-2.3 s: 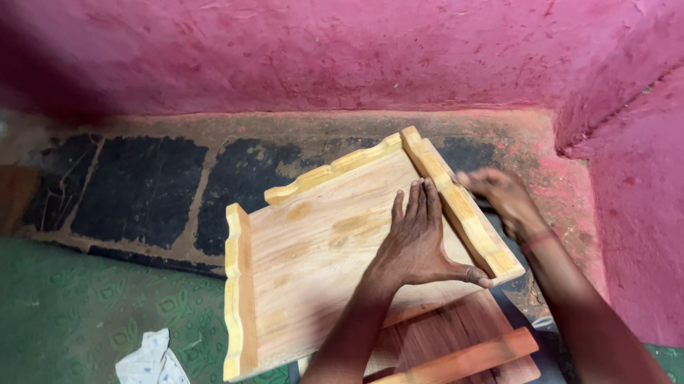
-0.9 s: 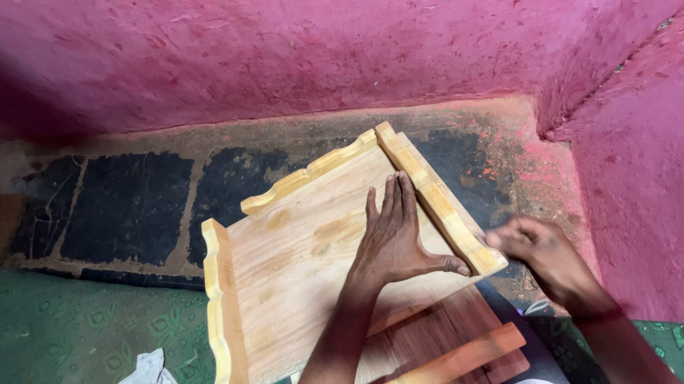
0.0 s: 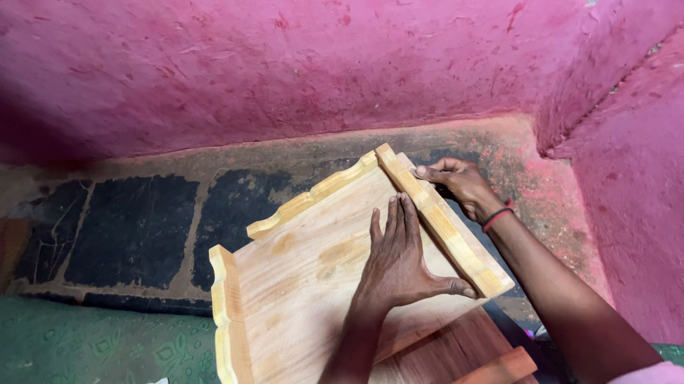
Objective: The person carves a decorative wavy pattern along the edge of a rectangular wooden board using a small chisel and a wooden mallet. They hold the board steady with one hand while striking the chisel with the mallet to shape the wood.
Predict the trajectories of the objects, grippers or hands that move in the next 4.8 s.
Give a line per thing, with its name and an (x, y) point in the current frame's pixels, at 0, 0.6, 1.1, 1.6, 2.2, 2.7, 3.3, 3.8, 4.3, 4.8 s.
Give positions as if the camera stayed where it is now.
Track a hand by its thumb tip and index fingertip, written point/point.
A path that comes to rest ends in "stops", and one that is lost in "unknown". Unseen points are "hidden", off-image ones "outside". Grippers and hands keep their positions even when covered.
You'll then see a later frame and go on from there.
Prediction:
small metal chisel: (415, 173) (502, 269) (415, 161) hidden hidden hidden hidden hidden hidden hidden
right hand: (424, 172)/(432, 176) (507, 265)/(510, 265) (423, 161)/(427, 162) (505, 258)/(510, 263) (414, 155)/(428, 161) (487, 238)/(495, 244) (426, 163)/(435, 167) (457, 200)/(464, 207) (468, 209)/(473, 215) (428, 164)/(436, 170)

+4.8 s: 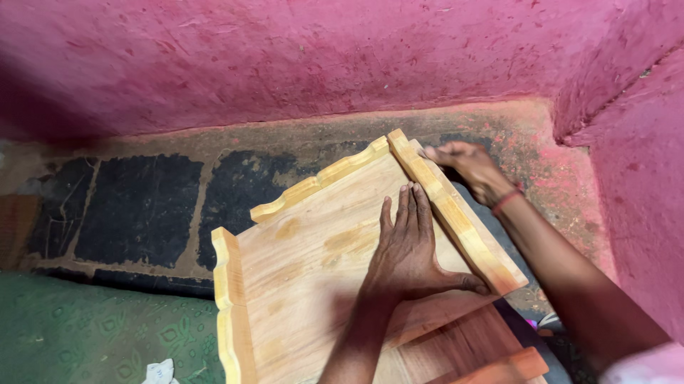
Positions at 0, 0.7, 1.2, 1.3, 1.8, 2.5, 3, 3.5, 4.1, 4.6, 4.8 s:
small metal chisel: hidden hidden hidden hidden (503, 254) (444, 108) (497, 193) (448, 140) (489, 173) (531, 244) (530, 231)
left hand: (478, 288)/(413, 189) (480, 290)/(414, 189) (480, 288)/(412, 187) (480, 288)/(412, 188) (481, 294)/(414, 189) (477, 291)/(409, 186) (475, 286)/(411, 185) (480, 285)/(413, 185) (479, 280)/(414, 177) (503, 278)/(473, 186) (503, 255)/(466, 183)
right hand: (430, 157)/(438, 163) (478, 217)/(487, 219) (420, 143)/(433, 152) (432, 160)/(442, 169) (503, 239)/(511, 249) (455, 120)/(448, 130) (482, 208)/(478, 210) (428, 151)/(435, 159) (498, 173)/(481, 175) (547, 243)/(526, 234) (550, 240)/(524, 223)

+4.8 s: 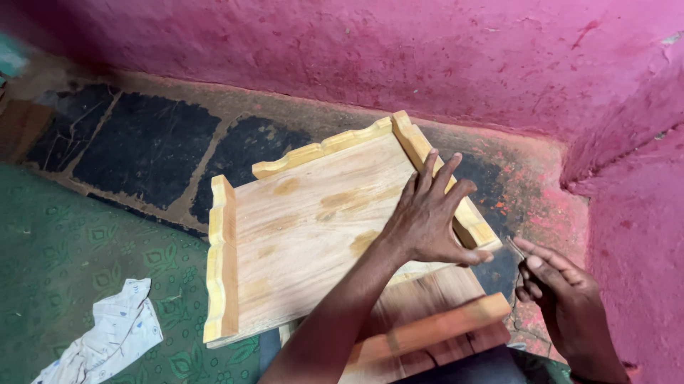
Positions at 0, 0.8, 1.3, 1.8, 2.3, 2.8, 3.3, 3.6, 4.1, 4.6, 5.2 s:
small metal chisel: (516, 251) (497, 248) (484, 232) (491, 245) (493, 245) (489, 235) (493, 248) (489, 240) (502, 253) (491, 235) (495, 252)
left hand: (486, 261)/(471, 188) (477, 253)/(456, 189) (467, 258)/(453, 195) (469, 254)/(452, 185) stops
right hand: (532, 263)/(513, 243) (503, 245)/(496, 232) (493, 248)/(488, 233) (497, 247)/(491, 231) (499, 242)/(494, 228) (502, 251)/(495, 239) (500, 246)/(495, 232) stops

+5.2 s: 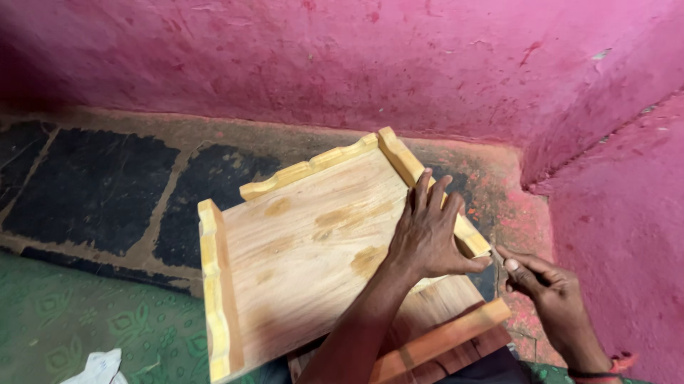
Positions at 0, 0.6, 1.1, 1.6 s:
small metal chisel: (499, 257) (491, 243) (500, 255) (494, 243)

